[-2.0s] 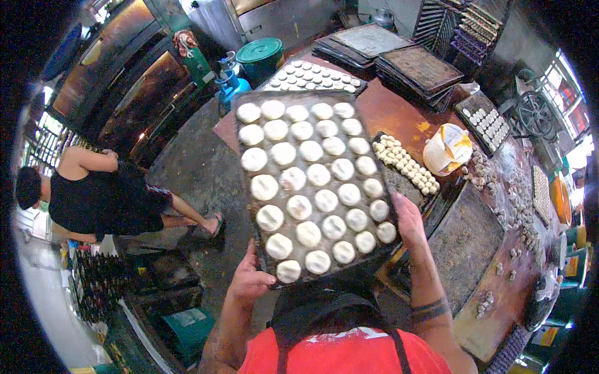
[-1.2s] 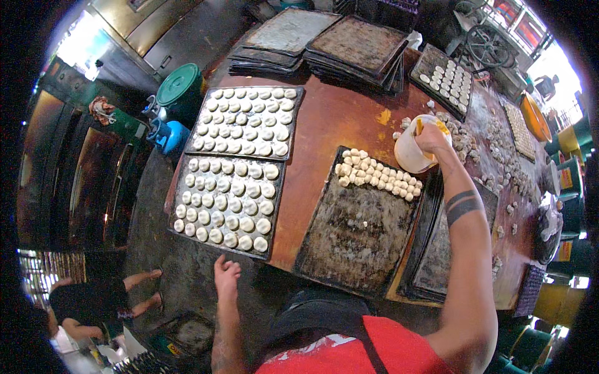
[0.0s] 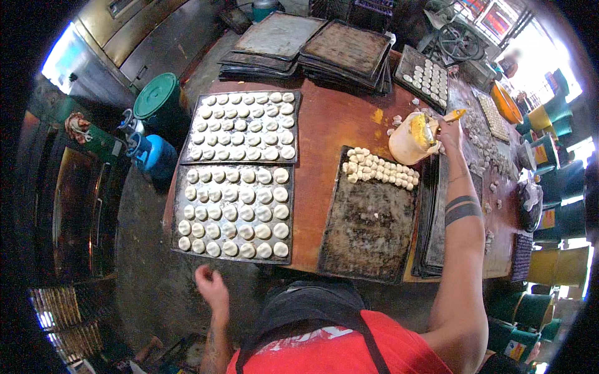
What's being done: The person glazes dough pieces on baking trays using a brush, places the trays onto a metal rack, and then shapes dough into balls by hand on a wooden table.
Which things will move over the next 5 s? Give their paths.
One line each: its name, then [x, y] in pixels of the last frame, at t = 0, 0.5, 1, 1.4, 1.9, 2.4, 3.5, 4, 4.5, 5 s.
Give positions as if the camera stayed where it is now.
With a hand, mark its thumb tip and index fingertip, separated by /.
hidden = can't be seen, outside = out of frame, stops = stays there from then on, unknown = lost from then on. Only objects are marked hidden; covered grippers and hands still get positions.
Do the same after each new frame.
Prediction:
yellow-handled glazing brush: [440, 123] [405, 124] [417, 124] [406, 119] [273, 120] [298, 126] [239, 111] [194, 97] [170, 162] [174, 123]
white plastic glaze tub: [413, 139] [396, 135] [406, 139] [383, 136] [368, 133] stops
left hand: [215, 272]/[207, 265] [394, 164]/[383, 132] [405, 165]/[392, 134] [384, 166]/[371, 141] [167, 263]/[161, 254] [201, 340]/[202, 341] [177, 316]/[179, 313] [186, 301]/[185, 297] [199, 319]/[200, 318] [187, 305]/[187, 301]
right hand: [435, 116]/[440, 117] [402, 120]/[404, 120] [416, 118]/[418, 117] [408, 108]/[408, 108] [264, 113]/[273, 119] [285, 113]/[297, 114] [232, 105]/[242, 107] [190, 99]/[195, 95] [174, 165]/[166, 160] [172, 124]/[176, 119]

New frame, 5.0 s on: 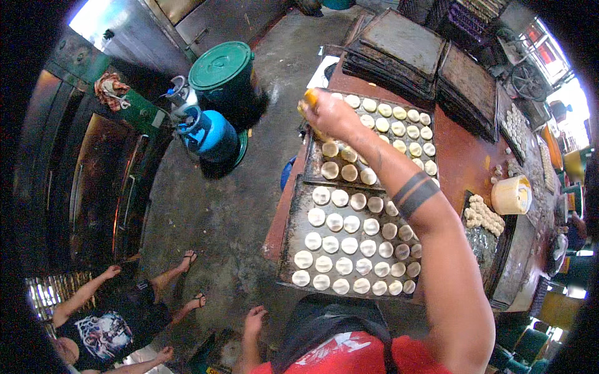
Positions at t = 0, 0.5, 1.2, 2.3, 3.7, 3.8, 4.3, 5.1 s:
yellow-handled glazing brush: [310, 106] [418, 139] [313, 160] [350, 223] [446, 209] [451, 198] [476, 229] [532, 184]
left hand: [266, 311]/[265, 306] [272, 333]/[269, 329] [286, 300]/[285, 297] [284, 305]/[284, 303] [304, 315]/[302, 311] [306, 317]/[304, 313] [305, 349]/[303, 345] [311, 345]/[308, 341]
right hand: [312, 108]/[314, 102] [421, 149]/[420, 141] [315, 165]/[321, 160] [357, 231]/[357, 226] [437, 215]/[438, 208] [440, 211]/[441, 204] [479, 227]/[480, 219] [541, 182]/[540, 182]

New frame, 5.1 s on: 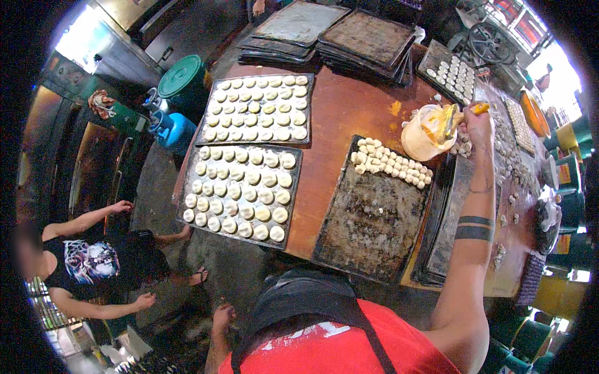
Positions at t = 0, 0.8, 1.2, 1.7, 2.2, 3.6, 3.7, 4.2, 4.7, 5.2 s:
yellow-handled glazing brush: [459, 118] [454, 136] [449, 158] [203, 213] [217, 203] [197, 168] [209, 140] [214, 216] [267, 202] [461, 124]
left hand: [234, 305]/[233, 301] [237, 290]/[236, 287] [234, 291]/[234, 287] [209, 284]/[210, 282] [221, 289]/[223, 288] [213, 305]/[216, 305] [215, 303]/[217, 302] [223, 296]/[224, 292] [233, 300]/[233, 296] [224, 313]/[223, 307]
right hand: [470, 112]/[471, 113] [459, 130]/[460, 126] [454, 146]/[456, 143] [214, 215]/[215, 205] [221, 209]/[223, 201] [196, 170]/[196, 163] [206, 139]/[208, 132] [223, 216]/[225, 207] [279, 198]/[275, 190] [465, 120]/[469, 118]

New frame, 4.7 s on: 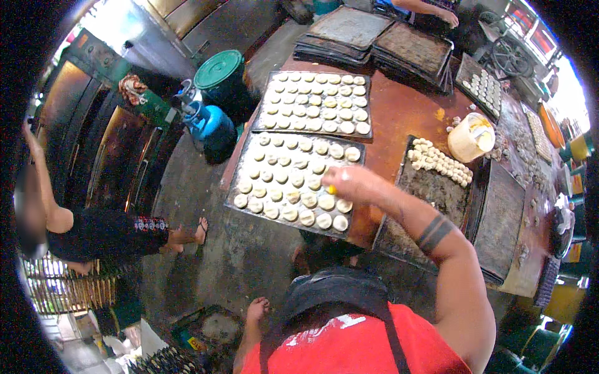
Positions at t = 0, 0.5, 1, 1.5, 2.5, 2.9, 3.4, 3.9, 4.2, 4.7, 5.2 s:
baking tray of flat dough rounds: [297, 183] [297, 183] [297, 183] [281, 191] [192, 71] [213, 48] [216, 44] [225, 56] [234, 50] [244, 47] [244, 39]
baking tray of flat dough rounds: [315, 103] [315, 103] [315, 103] [315, 103] [316, 109] [315, 137] [341, 108] [307, 38] [303, 24] [305, 14] [330, 6]
yellow-handled glazing brush: [331, 189] [494, 127] [481, 131] [481, 131] [481, 131] [481, 131] hidden hidden hidden hidden hidden
left hand: [265, 299]/[264, 295] [254, 313]/[253, 306] [230, 207]/[225, 201] [211, 229]/[225, 207] [144, 105]/[154, 93] [167, 79]/[175, 68] [183, 73]/[189, 61] [187, 79]/[196, 67] [200, 65]/[211, 54] [204, 58]/[216, 54] [203, 54]/[213, 49]
right hand: [341, 186]/[337, 179] [496, 123]/[499, 122] [408, 186]/[413, 183] [365, 218]/[362, 222] [286, 148]/[304, 148] [285, 184]/[293, 187] [289, 194]/[320, 177] [289, 102]/[304, 82] [292, 66]/[306, 54] [317, 34]/[326, 25] [357, 8]/[351, 7]

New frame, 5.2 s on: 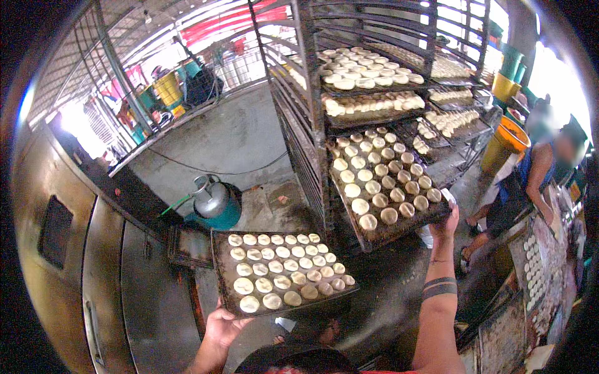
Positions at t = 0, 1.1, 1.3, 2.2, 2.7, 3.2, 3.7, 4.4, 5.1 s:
baking tray of flat dough rounds: [283, 271] [360, 269] [394, 252] [375, 174] hidden hidden hidden hidden hidden
left hand: [226, 317]/[233, 293] [279, 302]/[294, 280] [317, 253]/[332, 242] [301, 274]/[304, 268] [215, 335]/[213, 333] [276, 327]/[283, 321] outside unknown
right hand: [449, 202]/[436, 195] [427, 270]/[419, 269] [454, 271]/[449, 266] [385, 190]/[389, 189] [358, 341]/[355, 344] outside outside outside unknown

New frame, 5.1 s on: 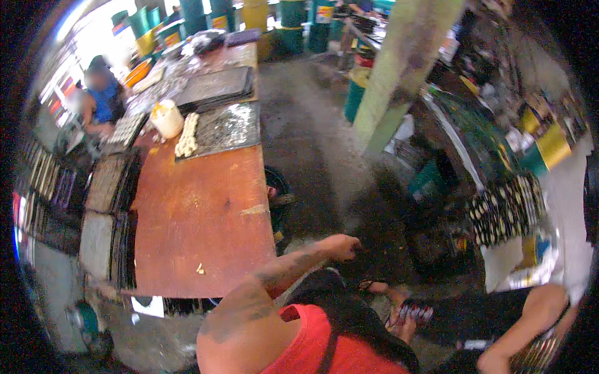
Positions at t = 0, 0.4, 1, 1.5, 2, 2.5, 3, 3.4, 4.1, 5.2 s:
dark tray with small dough balls: [220, 130] [220, 130] [229, 132] [222, 181] [230, 184] [233, 146] [223, 122] stops
small pale dough ball: hidden hidden hidden hidden hidden hidden hidden [244, 108] [217, 72] [209, 55]
floured lump of filling: hidden hidden hidden hidden [208, 66] [208, 66] [208, 66] [206, 67] [218, 60] [212, 43]
left hand: [349, 255]/[355, 249] [272, 157]/[272, 157] [259, 174]/[256, 178] [270, 200]/[272, 210] [281, 186]/[278, 205] [264, 162]/[259, 176] [251, 117]/[246, 124] [245, 106]/[243, 109] [218, 74]/[215, 78] [208, 55]/[204, 61]
right hand: [402, 309]/[399, 313] [427, 216]/[424, 223] [378, 134]/[377, 136] [330, 94]/[330, 95] [291, 79]/[291, 82] [242, 65]/[241, 67] [212, 78]/[208, 79] [209, 74]/[207, 78] [218, 65]/[214, 66] [213, 56]/[204, 54]

